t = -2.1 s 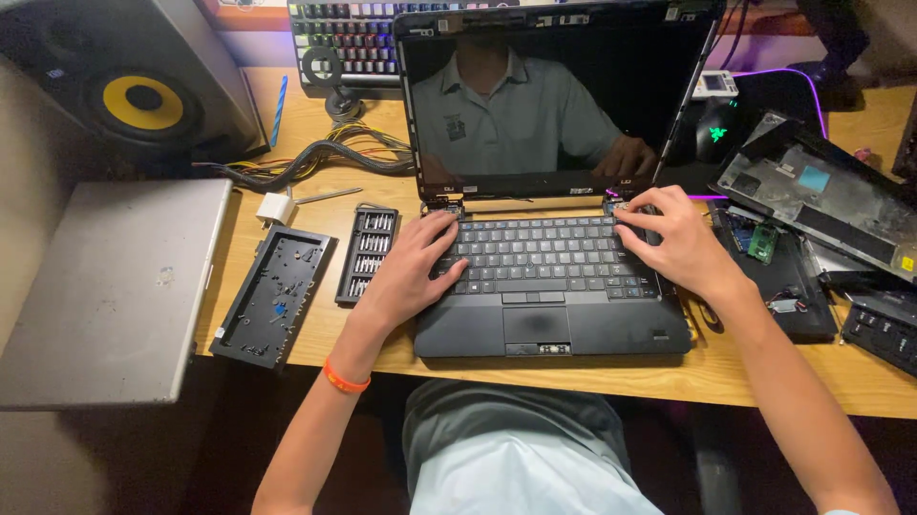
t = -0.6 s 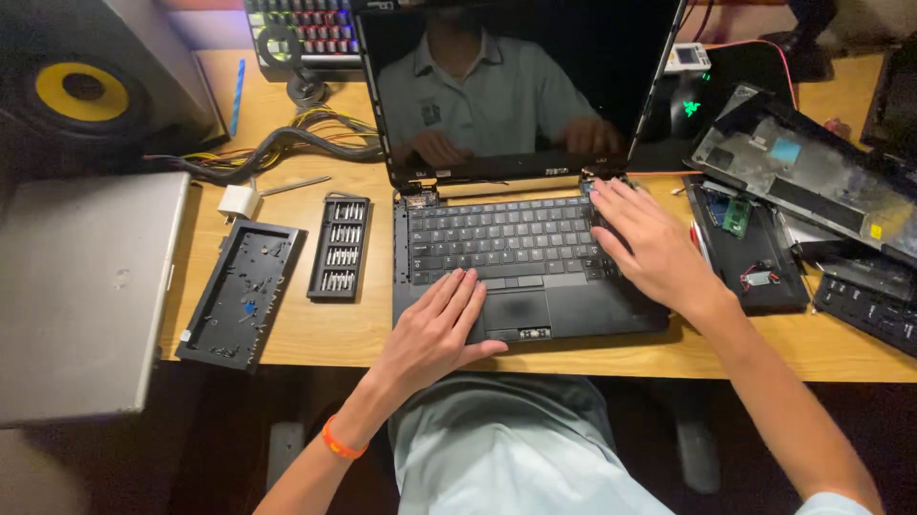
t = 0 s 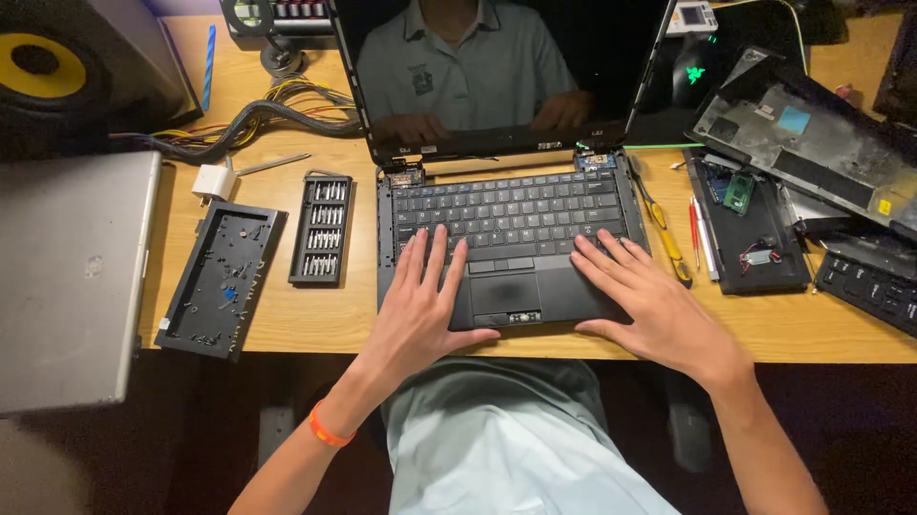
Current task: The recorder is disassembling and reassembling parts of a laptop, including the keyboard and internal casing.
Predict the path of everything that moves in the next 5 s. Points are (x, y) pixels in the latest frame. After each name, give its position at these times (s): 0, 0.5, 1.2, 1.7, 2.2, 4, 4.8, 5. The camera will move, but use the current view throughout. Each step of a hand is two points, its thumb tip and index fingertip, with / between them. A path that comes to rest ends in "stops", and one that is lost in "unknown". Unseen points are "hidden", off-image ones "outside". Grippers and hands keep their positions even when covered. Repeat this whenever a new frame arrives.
black plastic keyboard bezel frame: (841, 109) (841, 109) (841, 109) (841, 109) (841, 109) hidden (505, 169) (503, 166)
left hand: (495, 337)/(457, 243) (486, 319)/(457, 245) (467, 275)/(447, 216) (456, 265)/(442, 217) (443, 259)/(413, 214) (351, 219)/(373, 199) (373, 225)/(368, 205) (375, 227)/(370, 209)
right hand: (578, 334)/(574, 252) (586, 327)/(582, 253) (578, 258)/(589, 194) (583, 257)/(586, 195) (614, 241)/(603, 194) unknown

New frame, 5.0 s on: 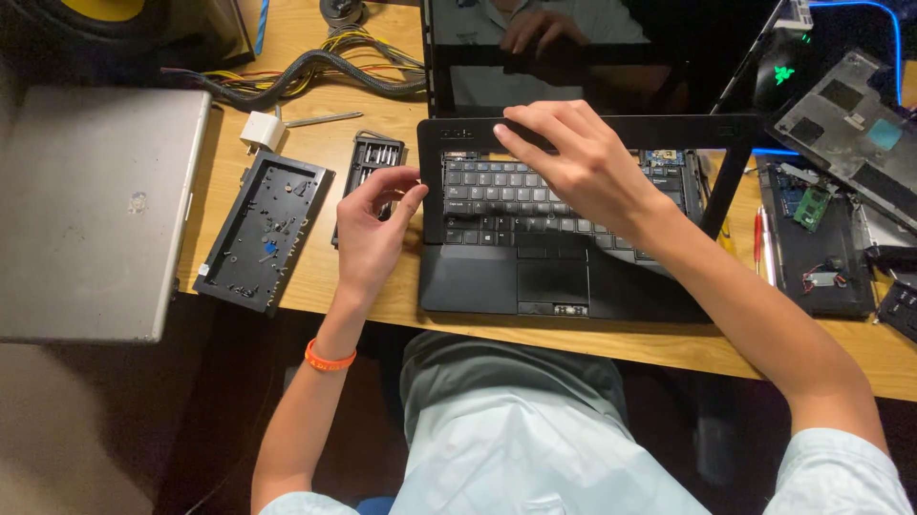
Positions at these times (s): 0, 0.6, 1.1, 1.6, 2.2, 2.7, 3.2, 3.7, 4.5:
black plastic keyboard bezel frame: (590, 136) (590, 142) (583, 138) (578, 137) (574, 140) (567, 145) (571, 149) stops
left hand: (424, 189)/(420, 170) (425, 192)/(419, 175) (436, 197)/(427, 179) (434, 195)/(425, 176) (439, 199)/(428, 179) (440, 203)/(450, 167) (455, 181)/(454, 156) (484, 176)/(475, 149) (481, 177)/(477, 140)
right hand: (540, 155)/(503, 130) (534, 162)/(506, 134) (770, 77)/(749, 55) (699, 177)/(724, 104) (686, 183)/(697, 130) (679, 188)/(682, 145) (686, 185)/(685, 150) (688, 187)/(685, 151) (710, 196)/(721, 177)

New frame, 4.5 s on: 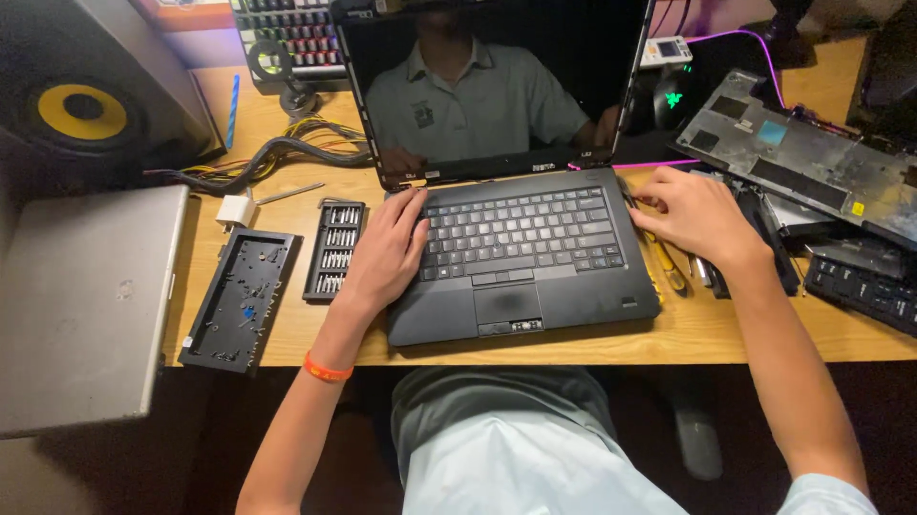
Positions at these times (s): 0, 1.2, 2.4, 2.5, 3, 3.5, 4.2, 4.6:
yellow-handled brush: (655, 243) (628, 218) (562, 336) (556, 341) (590, 320) (548, 321) (648, 222) (651, 238)
left hand: (426, 225)/(418, 194) (475, 234)/(467, 198) stops
right hand: (632, 213)/(639, 196) (607, 210)/(596, 192) (544, 364)/(501, 345) (534, 365)/(494, 347) (579, 343)/(531, 320) (536, 339)/(491, 321) (609, 209)/(598, 193) (642, 200)/(643, 202)

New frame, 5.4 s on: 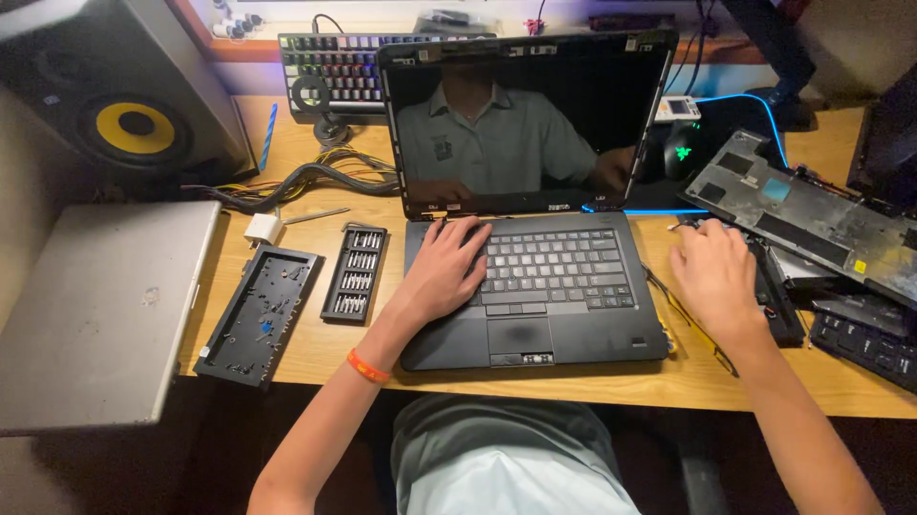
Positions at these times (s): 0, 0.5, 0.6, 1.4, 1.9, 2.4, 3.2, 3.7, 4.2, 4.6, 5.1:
silver precision screwdriver: (701, 294) (701, 294) (701, 294) hidden hidden (667, 258) (664, 237) (675, 253) (675, 213) (674, 230) (667, 233)
right hand: (672, 247)/(679, 235) (687, 250)/(698, 219) (687, 250)/(697, 218) (653, 275)/(660, 260) (648, 265)/(668, 268) (655, 256)/(655, 233) (645, 235)/(648, 222) (658, 217)/(650, 209) (639, 221)/(629, 236) (634, 220)/(627, 256) (633, 221)/(628, 261)

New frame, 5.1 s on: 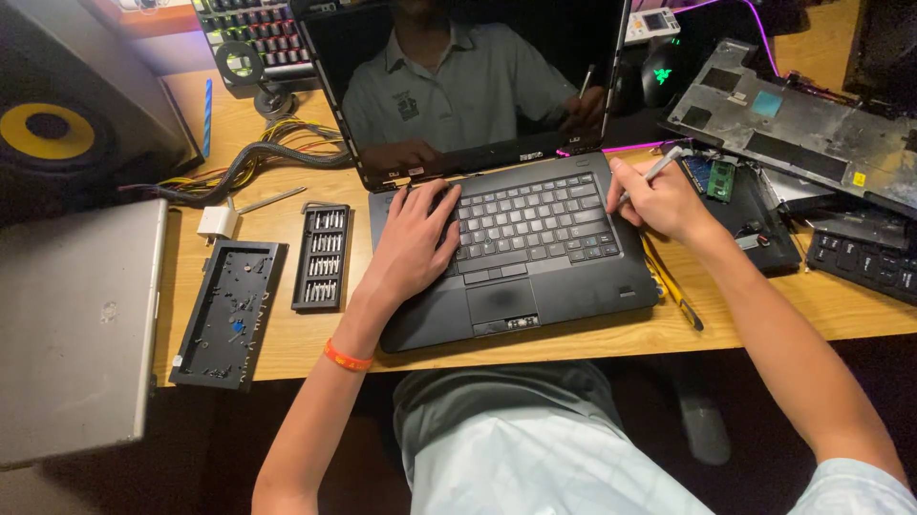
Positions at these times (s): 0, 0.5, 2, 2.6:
silver precision screwdriver: (651, 173) (658, 204) (677, 209) hidden
small red screwdriver: (632, 192) (632, 192) (653, 176) (618, 173)
right hand: (615, 163)/(614, 207) (660, 191)/(639, 170) (669, 142)/(655, 138) (633, 156)/(613, 176)

